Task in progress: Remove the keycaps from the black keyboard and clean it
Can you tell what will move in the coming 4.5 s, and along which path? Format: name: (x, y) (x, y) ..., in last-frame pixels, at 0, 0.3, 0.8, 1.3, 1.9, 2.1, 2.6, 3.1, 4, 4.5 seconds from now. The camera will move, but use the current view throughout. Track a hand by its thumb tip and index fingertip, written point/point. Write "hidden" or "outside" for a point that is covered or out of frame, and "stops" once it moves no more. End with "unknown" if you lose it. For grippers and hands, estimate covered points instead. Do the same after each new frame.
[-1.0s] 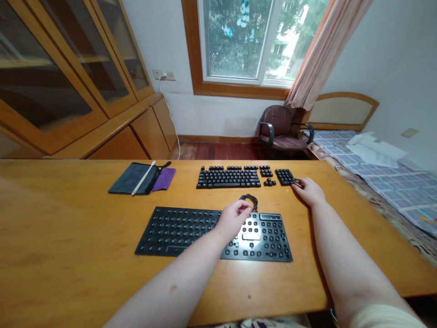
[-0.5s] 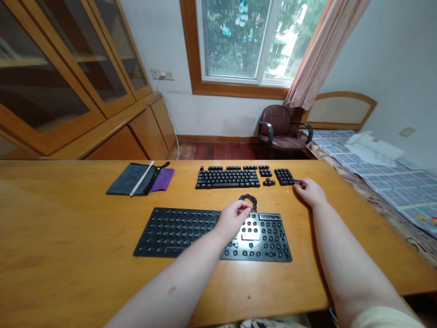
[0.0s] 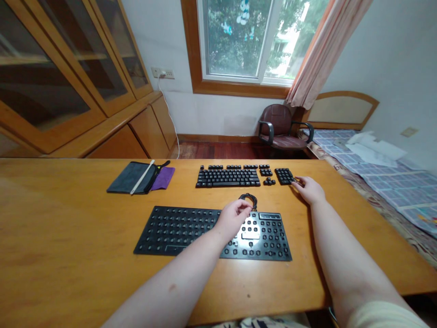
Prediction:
right hand: (292, 183)/(295, 179) (290, 179)/(294, 175) (292, 177)/(291, 175) (307, 177)/(299, 175) (299, 191)/(297, 186) (300, 190)/(298, 189) (295, 185)/(294, 185) (292, 184)/(291, 183) (294, 188)/(294, 186) (307, 184)/(307, 181)

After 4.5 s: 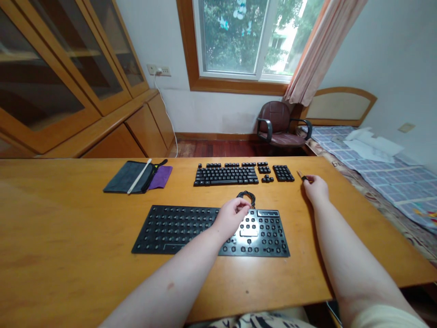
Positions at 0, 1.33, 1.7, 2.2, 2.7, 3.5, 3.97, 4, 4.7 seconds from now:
wire keycap puller: (304, 179) (296, 176) (298, 177) (305, 179) (314, 170) (289, 166) (293, 165) (292, 165) (280, 170)
right hand: (305, 180)/(305, 177) (296, 179)/(294, 175) (298, 179)/(297, 175) (306, 183)/(309, 186) (315, 173)/(316, 178) (291, 177)/(292, 178) (296, 175)/(298, 177) (296, 176)/(297, 177) (282, 179)/(285, 186)

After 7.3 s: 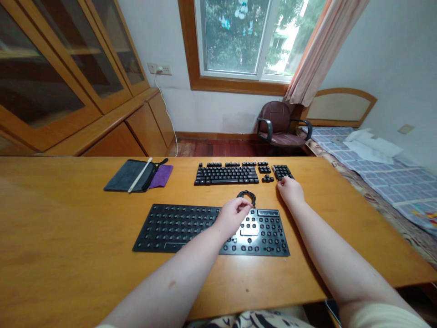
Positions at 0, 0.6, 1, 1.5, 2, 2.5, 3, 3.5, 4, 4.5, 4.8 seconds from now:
black keyboard base: (212, 229) (212, 229) (212, 229) (212, 229) (226, 227) (241, 230) (243, 230) (249, 233) stops
wire keycap puller: (279, 176) (310, 179) (305, 182) stops
white toothbrush: (140, 175) (140, 175) (140, 175) (140, 175) (140, 175) (140, 173) (153, 185) (259, 272) (251, 231) (215, 229) (186, 240)
left hand: (250, 207)/(252, 207) (250, 208)/(252, 208) (249, 207)/(252, 208) (225, 207)/(227, 200) (167, 226)/(159, 213) (154, 188)/(148, 185) (153, 198)/(158, 197) (221, 287)/(226, 276) (187, 288)/(194, 258) (189, 292)/(198, 261) (187, 292)/(197, 262)
right hand: (280, 183)/(280, 185) (314, 185)/(318, 191) (310, 187)/(317, 194) (277, 186)/(274, 189) (268, 216)/(264, 204) (277, 202)/(277, 201) (288, 195)/(287, 196) (242, 270)/(228, 275) (263, 237)/(254, 226) (227, 238)/(219, 226) (205, 244)/(194, 233)

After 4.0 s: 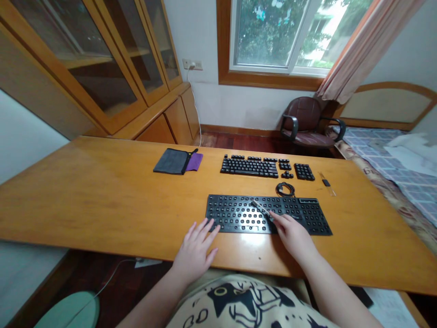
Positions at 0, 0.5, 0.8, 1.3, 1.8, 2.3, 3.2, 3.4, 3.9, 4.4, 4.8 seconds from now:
white toothbrush: (268, 214) (238, 207) (218, 209) (224, 216) (221, 221) (210, 236) (234, 212) (226, 211) (237, 216) (242, 220) (237, 217)
left hand: (212, 247)/(219, 227) (214, 250)/(222, 230) (213, 249)/(221, 231) (208, 246)/(216, 239) (208, 248)/(214, 241) (207, 248)/(214, 241) (208, 248)/(214, 243) (208, 248)/(214, 243) (206, 246)/(212, 237) stops
right hand: (277, 222)/(269, 213) (246, 218)/(239, 208) (229, 217)/(220, 209) (233, 224)/(224, 215) (232, 227)/(222, 218) (225, 235)/(214, 229) (244, 213)/(236, 211) (235, 215)/(227, 211) (249, 217)/(241, 214) (252, 222)/(245, 221) (249, 219)/(241, 218)

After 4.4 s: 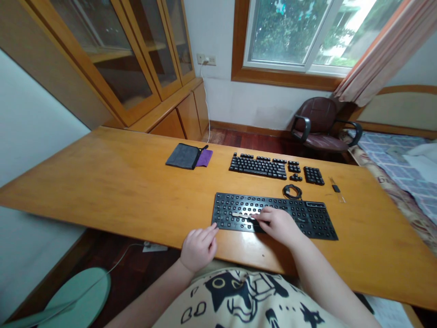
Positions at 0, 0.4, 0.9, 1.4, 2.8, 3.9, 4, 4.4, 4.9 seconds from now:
white toothbrush: (250, 217) (246, 214) (228, 225) (245, 225) (228, 225) (214, 225) (222, 219) (222, 222) (230, 221)
left hand: (212, 238)/(219, 230) (212, 239)/(218, 231) (212, 239)/(217, 233) (210, 239)/(214, 230) (212, 240)/(204, 222) (213, 236)/(217, 231) stops
right hand: (258, 220)/(251, 218) (256, 217)/(248, 215) (239, 228)/(230, 223) (254, 228)/(246, 227) (238, 232)/(227, 226) (225, 231)/(215, 224) (233, 226)/(223, 219) (233, 228)/(223, 222) (241, 225)/(230, 222)

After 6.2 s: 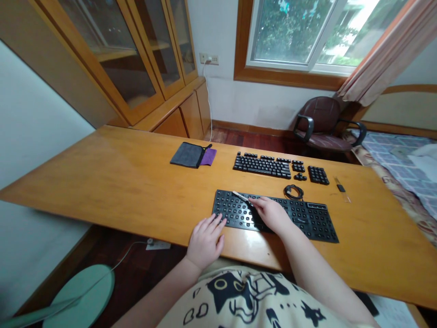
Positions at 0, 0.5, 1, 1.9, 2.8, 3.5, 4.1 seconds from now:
white toothbrush: (248, 200) (255, 193) (265, 196) (283, 204) (300, 216) (301, 218) (290, 226)
right hand: (254, 205)/(248, 201) (259, 199)/(253, 194) (271, 201)/(264, 198) (291, 208)/(284, 204) (315, 223)/(306, 218) (313, 227)/(305, 221) (304, 235)/(293, 231)

